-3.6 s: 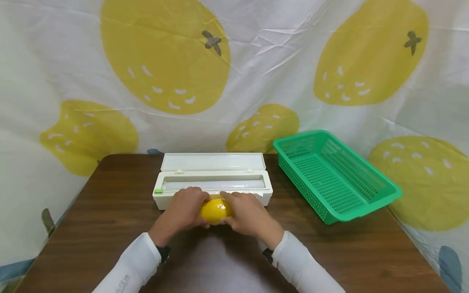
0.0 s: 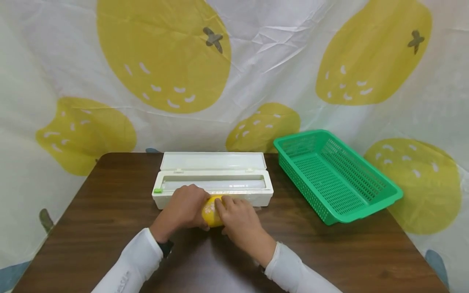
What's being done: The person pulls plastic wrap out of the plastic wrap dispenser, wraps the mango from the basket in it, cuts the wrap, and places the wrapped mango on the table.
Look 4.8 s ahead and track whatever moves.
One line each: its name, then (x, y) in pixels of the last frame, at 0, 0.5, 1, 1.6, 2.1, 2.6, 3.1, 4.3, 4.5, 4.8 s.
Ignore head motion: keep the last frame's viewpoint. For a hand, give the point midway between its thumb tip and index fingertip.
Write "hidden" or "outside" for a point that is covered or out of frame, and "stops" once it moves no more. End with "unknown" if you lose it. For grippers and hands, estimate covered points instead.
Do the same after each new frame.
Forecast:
left hand: (206, 213) (206, 212) (208, 210) (208, 210) (206, 213) (207, 210) (208, 206) (207, 203) (208, 206) (208, 210)

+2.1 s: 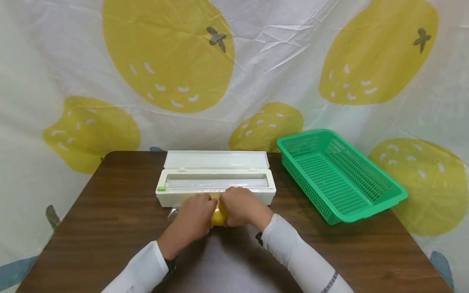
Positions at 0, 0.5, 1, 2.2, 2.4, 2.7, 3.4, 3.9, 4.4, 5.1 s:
left hand: (209, 211) (210, 208) (211, 204) (210, 201) (210, 204) (210, 208) (210, 210) (211, 208) stops
right hand: (224, 210) (220, 207) (221, 204) (222, 207) (224, 208) (223, 208) (219, 206) (220, 210) (221, 201) (220, 206)

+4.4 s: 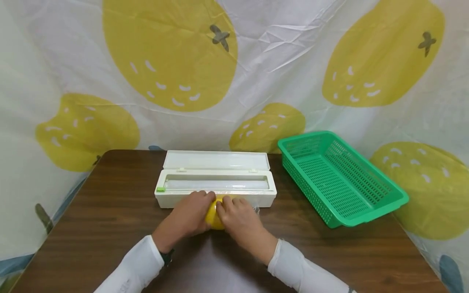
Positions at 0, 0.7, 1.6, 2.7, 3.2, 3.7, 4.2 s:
yellow mango: (215, 214) (216, 214) (216, 214) (219, 215) (213, 216) (204, 224) (204, 224)
left hand: (210, 209) (208, 208) (209, 213) (207, 209) (207, 205) (173, 185) (174, 188)
right hand: (221, 203) (220, 208) (222, 210) (221, 210) (218, 211) (207, 197) (173, 179)

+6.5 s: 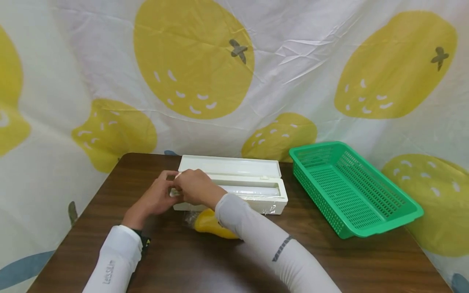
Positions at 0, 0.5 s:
right hand: (181, 193) (198, 190)

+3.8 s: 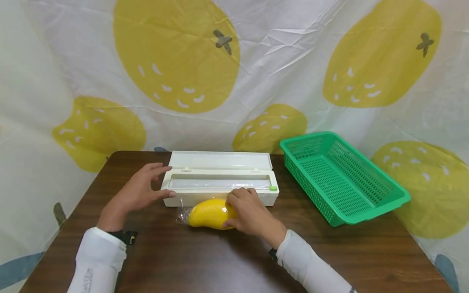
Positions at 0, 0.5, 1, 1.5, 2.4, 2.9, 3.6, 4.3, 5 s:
yellow mango: (215, 214) (215, 218) (219, 212) (220, 207) (224, 208) (230, 201) (234, 196) (234, 191) (231, 194)
clear plastic wrap sheet: (215, 210) (215, 216) (217, 215) (219, 209) (224, 208) (228, 201) (234, 196) (234, 191) (231, 194)
left hand: (174, 178) (190, 174) (226, 204) (226, 206) (226, 208) (226, 202) (249, 191) (215, 170) (206, 170)
right hand: (223, 211) (223, 209) (226, 215) (221, 212) (224, 183) (233, 179) (238, 178) (249, 173) (243, 177)

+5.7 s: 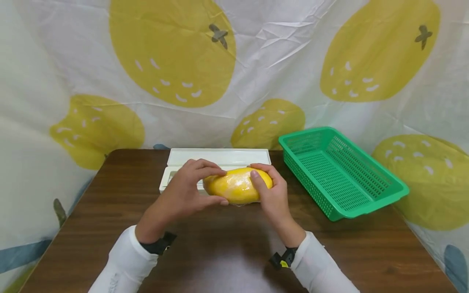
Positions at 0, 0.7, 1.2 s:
yellow mango: (237, 186) (232, 197) (230, 219)
clear plastic wrap sheet: (237, 186) (232, 197) (230, 219)
left hand: (224, 187) (216, 195) (217, 214)
right hand: (246, 168) (241, 194) (238, 213)

